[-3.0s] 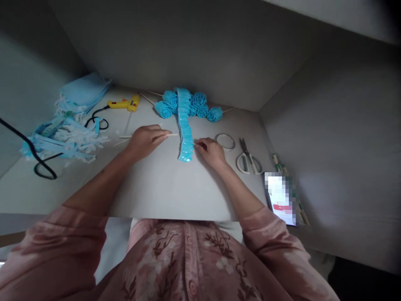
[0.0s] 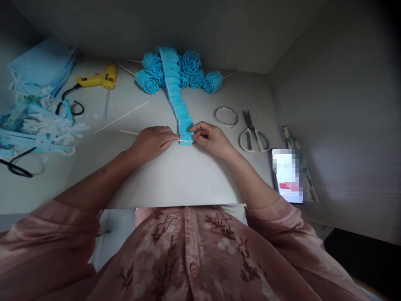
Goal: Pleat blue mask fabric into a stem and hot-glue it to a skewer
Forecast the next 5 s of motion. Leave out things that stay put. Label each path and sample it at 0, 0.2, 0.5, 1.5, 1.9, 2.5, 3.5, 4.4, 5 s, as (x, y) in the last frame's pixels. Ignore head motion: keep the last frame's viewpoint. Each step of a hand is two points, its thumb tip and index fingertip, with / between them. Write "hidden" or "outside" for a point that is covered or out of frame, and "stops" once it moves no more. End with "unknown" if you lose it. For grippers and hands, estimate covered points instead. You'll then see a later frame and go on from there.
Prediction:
yellow hot glue gun: (104, 79) (104, 79) (104, 79) (104, 79) (104, 79) hidden (195, 72) (248, 109) (258, 104)
pleated blue fabric strip: (176, 99) (175, 98) (172, 98) (170, 99) (158, 105) stops
wooden skewer: (154, 136) (154, 137) (151, 137) (150, 139) (149, 141) (145, 149) stops
right hand: (192, 136)/(190, 133) (191, 132)/(189, 130) (192, 126)/(189, 125) (188, 131)/(185, 123) (207, 118)/(205, 110) (200, 126)/(197, 119) unknown

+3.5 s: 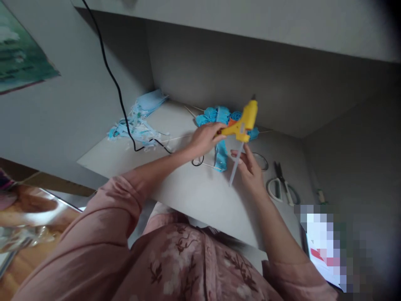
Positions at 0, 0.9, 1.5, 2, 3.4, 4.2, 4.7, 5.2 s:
yellow hot glue gun: (243, 125) (281, 160) (291, 158) (292, 158) (285, 152) (295, 156) (265, 152) (244, 147)
pleated blue fabric strip: (221, 145) (221, 145) (221, 145) (221, 145) (221, 145) (221, 145) (216, 135) (218, 130)
wooden skewer: (204, 163) (204, 163) (204, 163) (204, 163) (204, 163) (204, 163) (183, 149) (192, 148)
wooden skewer: (179, 137) (179, 137) (179, 137) (179, 137) (176, 134) (270, 165) stops
thin white-blue mask scrap: hidden hidden (162, 136) (173, 165) stops
left hand: (223, 133)/(225, 128) (202, 153)/(211, 142) (162, 134)/(168, 127) (171, 163)/(176, 153) (170, 132)/(170, 133) (216, 131)/(222, 123) (179, 149)/(180, 150) (191, 147)/(192, 147)

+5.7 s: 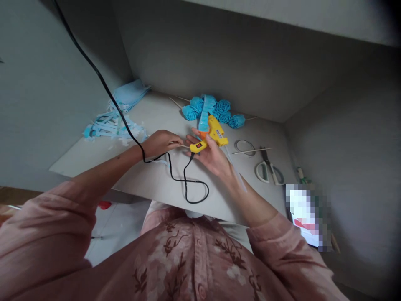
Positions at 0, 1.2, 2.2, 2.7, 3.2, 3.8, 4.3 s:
yellow hot glue gun: (214, 133) (238, 143) (240, 143) (228, 142) (254, 157) (243, 141) (236, 147)
wooden skewer: (179, 145) (192, 137) (192, 139) (189, 153) (191, 147) (188, 144) (187, 145)
right hand: (204, 132)/(192, 130) (231, 140)/(217, 136) (230, 142)/(216, 137) (217, 145)/(208, 143) (248, 158)/(236, 155) (233, 145)/(229, 147) (228, 151)/(223, 151)

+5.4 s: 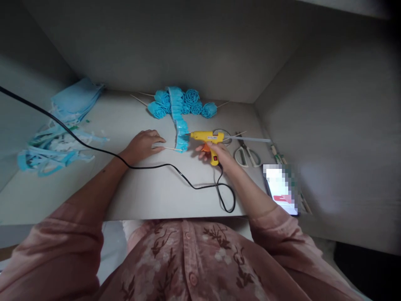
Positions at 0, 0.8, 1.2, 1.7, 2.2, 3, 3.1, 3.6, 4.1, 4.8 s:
right hand: (205, 141)/(199, 147) (203, 149)/(205, 135) (205, 145)/(206, 139) (206, 148)/(208, 133) (210, 146)/(209, 134) (203, 141)/(202, 139) (204, 142)/(204, 141) (203, 147)/(203, 147) stops

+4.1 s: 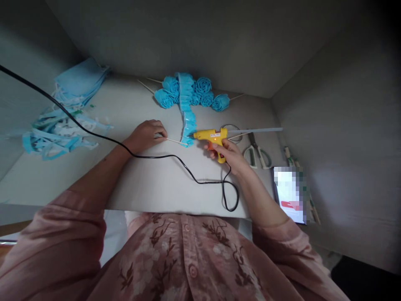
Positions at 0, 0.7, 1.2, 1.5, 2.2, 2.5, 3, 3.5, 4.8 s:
yellow hot glue gun: (215, 137) (216, 136) (217, 136) (226, 130) (220, 132) (220, 132) (224, 129) (224, 127) (214, 135)
left hand: (166, 137)/(165, 139) (167, 138)/(167, 138) (165, 137)/(164, 139) (167, 136)/(168, 138) (172, 140)/(173, 142) (173, 139)/(173, 142) (170, 137)/(171, 140) (166, 137)/(166, 139) (166, 139)/(166, 140)
right hand: (210, 144)/(209, 145) (211, 143)/(209, 143) (210, 143)/(209, 142) (221, 136)/(215, 135) (219, 137)/(211, 132) (220, 137)/(212, 131) (222, 134)/(214, 130) (217, 132)/(216, 130) (211, 139)/(207, 141)

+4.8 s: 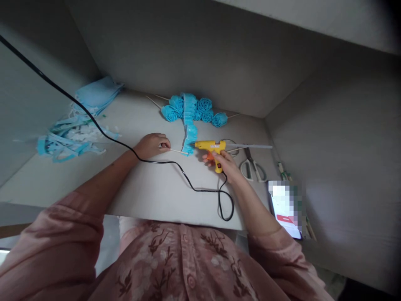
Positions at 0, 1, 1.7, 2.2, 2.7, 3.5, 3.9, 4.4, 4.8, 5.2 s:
yellow hot glue gun: (214, 148) (211, 149) (212, 149) (219, 144) (216, 148) (217, 146) (217, 147) (228, 146) (217, 145) (211, 145)
right hand: (210, 151)/(207, 153) (209, 151)/(206, 157) (209, 151)/(206, 157) (212, 153)/(213, 147) (211, 155)/(210, 152) (211, 153)/(210, 150) (212, 153)/(211, 151) (221, 153)/(218, 149) (210, 152)/(208, 148) (204, 153)/(201, 148)

